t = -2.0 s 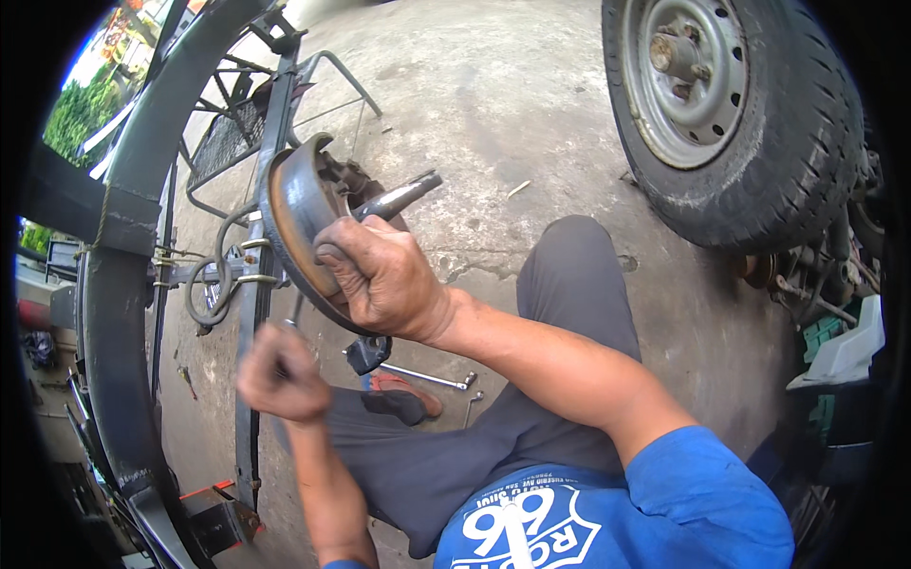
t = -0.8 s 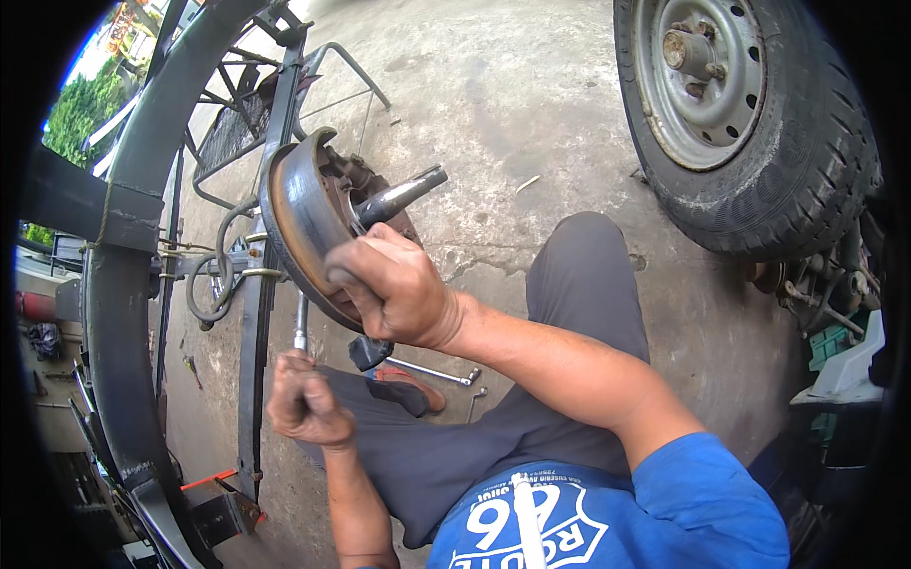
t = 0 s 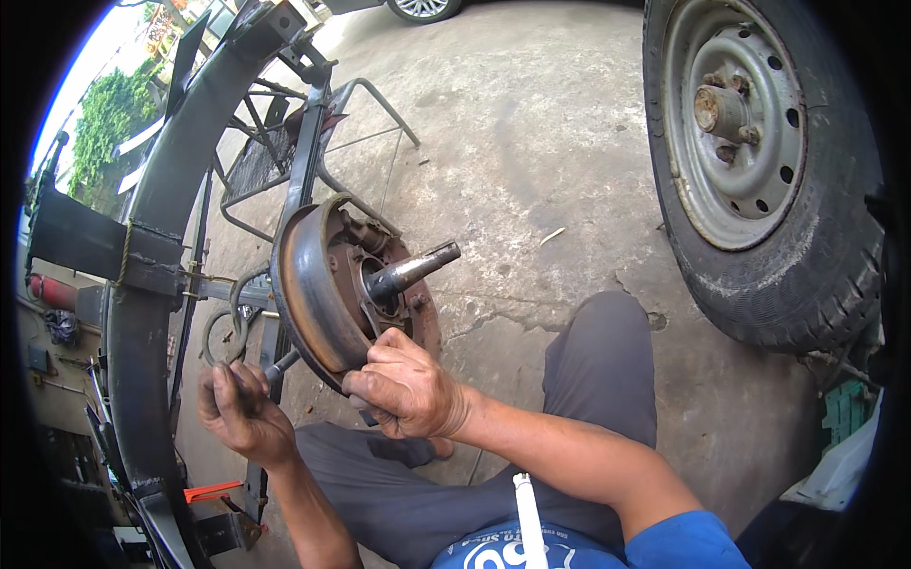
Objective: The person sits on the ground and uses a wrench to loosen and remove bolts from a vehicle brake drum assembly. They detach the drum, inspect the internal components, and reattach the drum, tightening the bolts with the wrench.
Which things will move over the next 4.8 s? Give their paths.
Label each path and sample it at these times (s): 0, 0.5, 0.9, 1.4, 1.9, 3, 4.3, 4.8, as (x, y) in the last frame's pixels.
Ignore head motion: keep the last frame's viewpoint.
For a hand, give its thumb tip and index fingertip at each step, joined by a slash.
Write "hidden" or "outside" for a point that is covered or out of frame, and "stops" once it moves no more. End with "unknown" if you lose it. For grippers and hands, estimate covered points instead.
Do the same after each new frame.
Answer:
ratchet wrench with socket: (266, 377) (236, 322) (276, 386) (232, 234) (325, 380) (261, 215) (232, 308) (248, 354)
dark combination wrench: (367, 414) (361, 413) (374, 399) (390, 382) hidden (386, 372) (386, 383) (394, 340)
left hand: (216, 378)/(235, 394) (217, 318)/(243, 328) (244, 389)/(263, 408) (216, 211)/(243, 237) (309, 352)/(313, 371) (241, 197)/(260, 220) (209, 280)/(231, 306) (210, 310)/(232, 340)
right hand: (361, 403)/(350, 384) (356, 394)/(348, 381) (360, 390)/(354, 382) (389, 367)/(386, 353) (399, 378)/(396, 360) (390, 370)/(388, 365) (382, 379)/(372, 374) (413, 360)/(403, 341)

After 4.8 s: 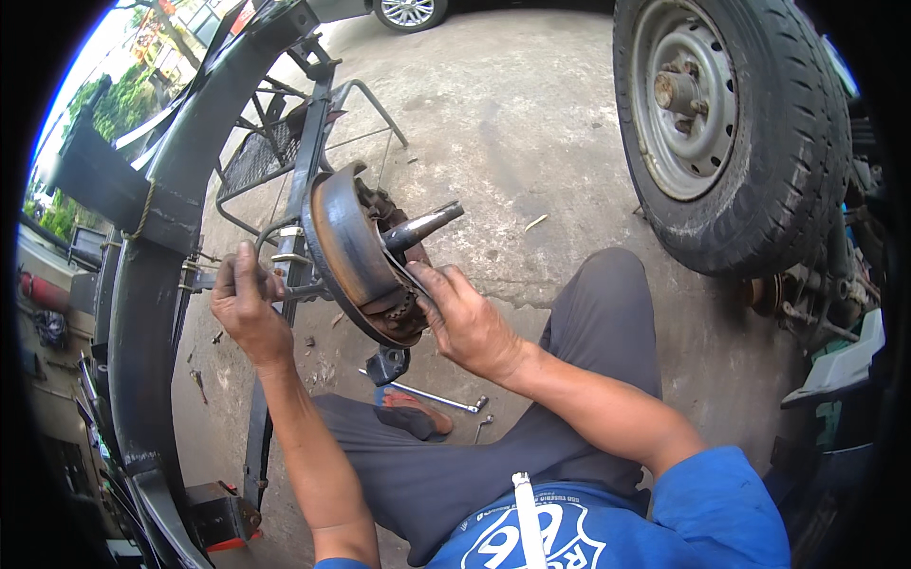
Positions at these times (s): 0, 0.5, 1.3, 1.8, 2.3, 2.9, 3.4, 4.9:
ratchet wrench with socket: (273, 290) (259, 239) (401, 404) (417, 417) (374, 387) (402, 397) (462, 387) (511, 347)
dark combination wrench: (410, 280) (466, 246) (513, 240) (460, 252) (474, 243) (488, 330) (515, 336) (486, 287)
drum brake assembly with spindle: (364, 253) (364, 253) (396, 239) (384, 255) (367, 267) (358, 275) stops
left hand: (241, 246)/(258, 276) (239, 225)/(267, 249) (391, 368)/(381, 368) (374, 363)/(391, 375) (332, 338)/(341, 346) (385, 348)/(390, 357) (475, 321)/(477, 336) (505, 320)/(508, 330)
right hand: (426, 300)/(418, 279) (477, 258)/(473, 250) (501, 250)/(494, 242) (444, 269)/(438, 259) (461, 267)/(458, 258) (500, 336)/(501, 336) (528, 341)/(525, 341) (503, 374)/(507, 364)

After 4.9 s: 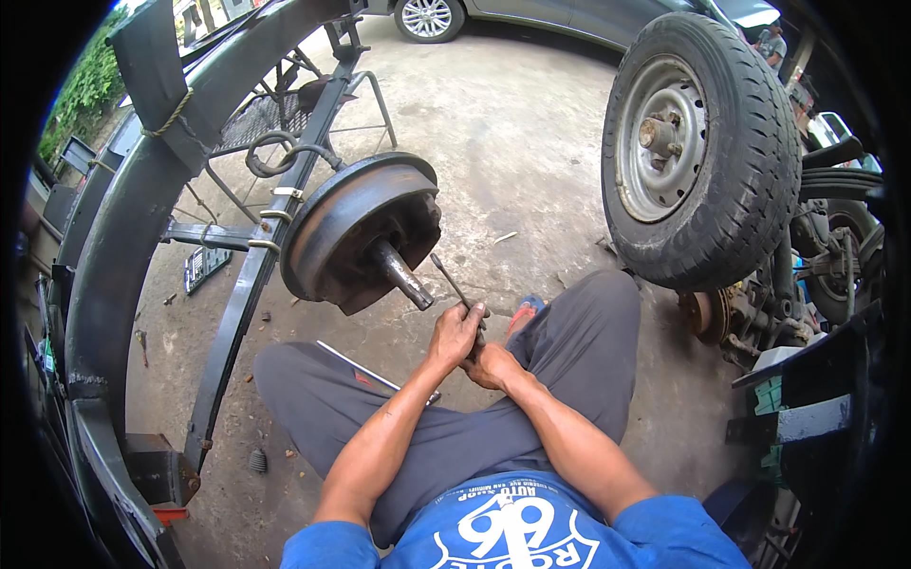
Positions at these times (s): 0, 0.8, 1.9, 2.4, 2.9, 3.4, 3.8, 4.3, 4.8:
ratchet wrench with socket: (477, 336) (515, 273) (562, 181) (527, 188) (528, 202) (550, 208) (542, 205) (516, 192) (513, 194)
dark combination wrench: (454, 284) hidden (419, 381) stops
white cigarette: hidden hidden (411, 359) (449, 365) (446, 372) (455, 288) hidden hidden hidden
left hand: (478, 306)/(477, 319) (433, 365)/(425, 361) (422, 400)/(418, 376) (454, 386)/(447, 379) (452, 391)/(455, 374) (311, 377)/(494, 342) (235, 320)/(375, 255) (336, 200)/(349, 195) (370, 211)/(378, 204)
right hand: (465, 362)/(469, 355) (501, 275)/(501, 287) (552, 176)/(545, 192) (515, 190)/(517, 205) (525, 190)/(515, 201) (550, 194)/(548, 195) (539, 191)/(539, 193) (504, 191)/(507, 191) (500, 193)/(506, 195)

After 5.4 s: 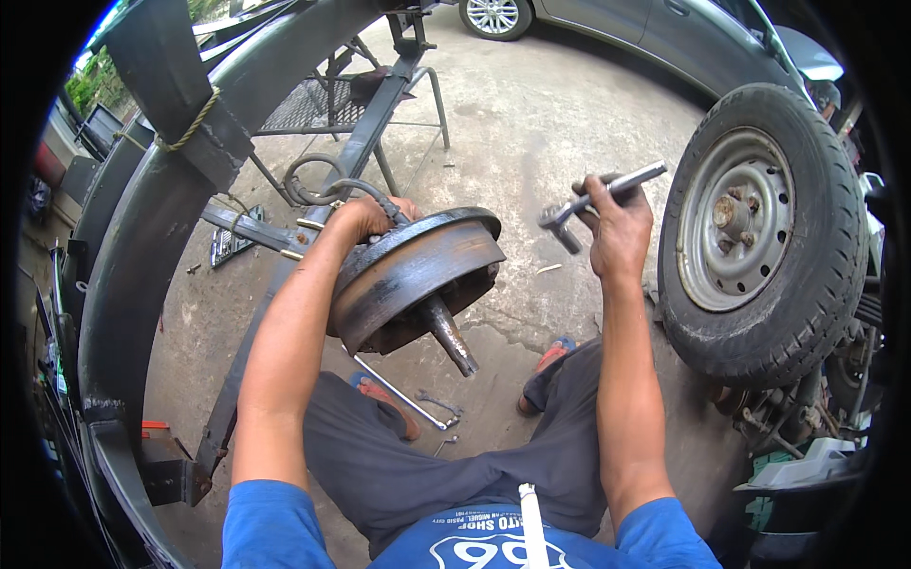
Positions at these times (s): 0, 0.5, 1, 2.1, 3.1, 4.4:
ratchet wrench with socket: (601, 193) (447, 147) (468, 153) (479, 180) (487, 209) (489, 219)
left hand: (412, 241)/(413, 236) (412, 234)/(423, 230) (413, 234)/(419, 236) (434, 234)/(440, 232) (435, 238)/(432, 241) (447, 264)/(451, 222)
right hand: (587, 178)/(596, 179) (428, 131)/(443, 133) (462, 132)/(467, 139) (474, 169)/(471, 181) (495, 191)/(482, 202) (487, 206)/(480, 217)

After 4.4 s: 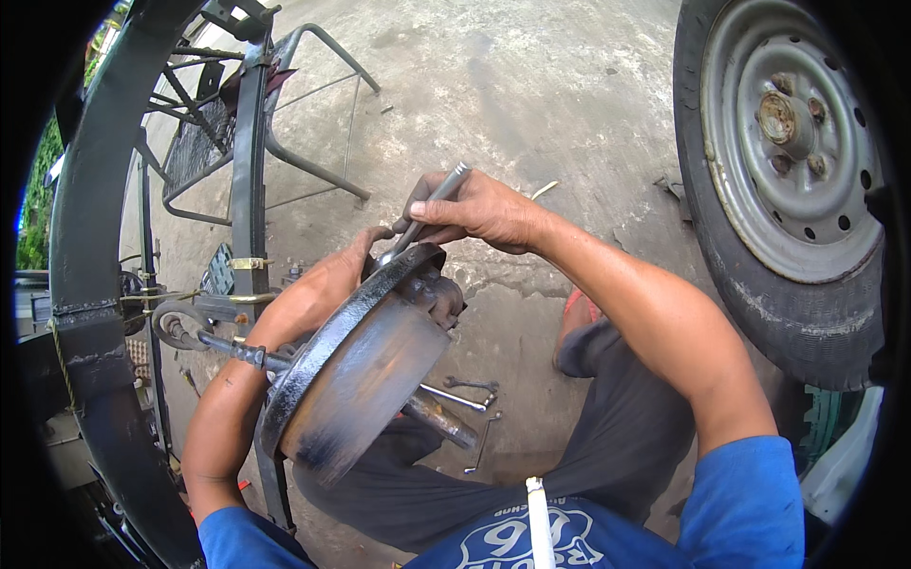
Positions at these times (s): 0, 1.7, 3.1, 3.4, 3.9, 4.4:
ratchet wrench with socket: (427, 212) (419, 248) (393, 255) (393, 258) (419, 205) (436, 225)
left hand: (395, 299)/(384, 229) (387, 307)/(400, 258) (361, 302)/(373, 272) (366, 290)/(356, 272) (376, 306)/(378, 277) (364, 312)/(367, 282)
right hand: (411, 207)/(414, 216) (450, 249)/(441, 240) (437, 229)/(410, 232) (417, 259)/(405, 255) (418, 207)/(414, 196) (432, 208)/(434, 198)

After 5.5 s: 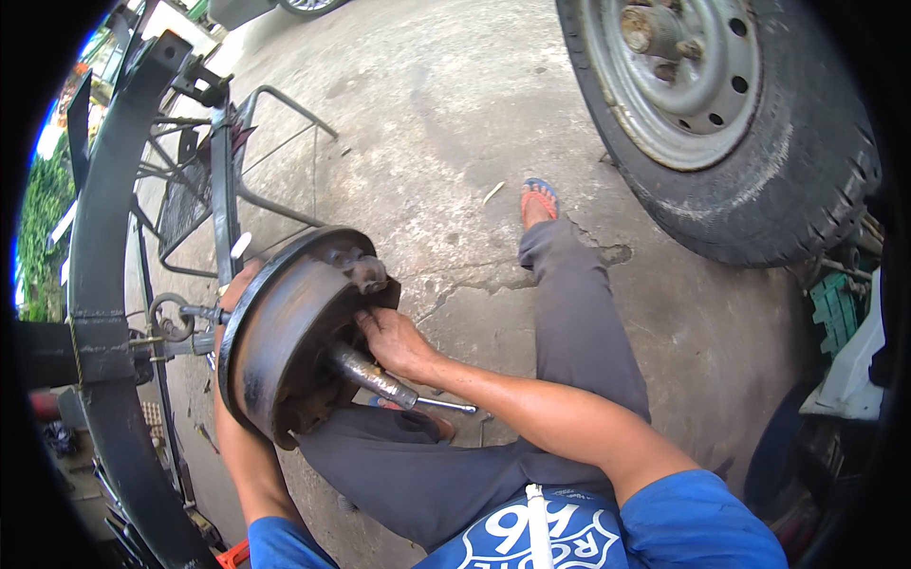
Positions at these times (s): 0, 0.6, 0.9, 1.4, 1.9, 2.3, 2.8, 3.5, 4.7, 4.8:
ratchet wrench with socket: (239, 249) (354, 203) (270, 207) (299, 204) (323, 201) (342, 199) (306, 200) (217, 290) (376, 224) (368, 218)
left hand: (289, 288)/(294, 269) (289, 290)/(294, 270) (284, 287)/(290, 267) (283, 288)/(288, 266) (283, 300)/(287, 275) (283, 289)/(287, 265) (279, 273)/(285, 249) (260, 291)/(267, 266) (297, 272)/(306, 256) (296, 269)/(306, 251)

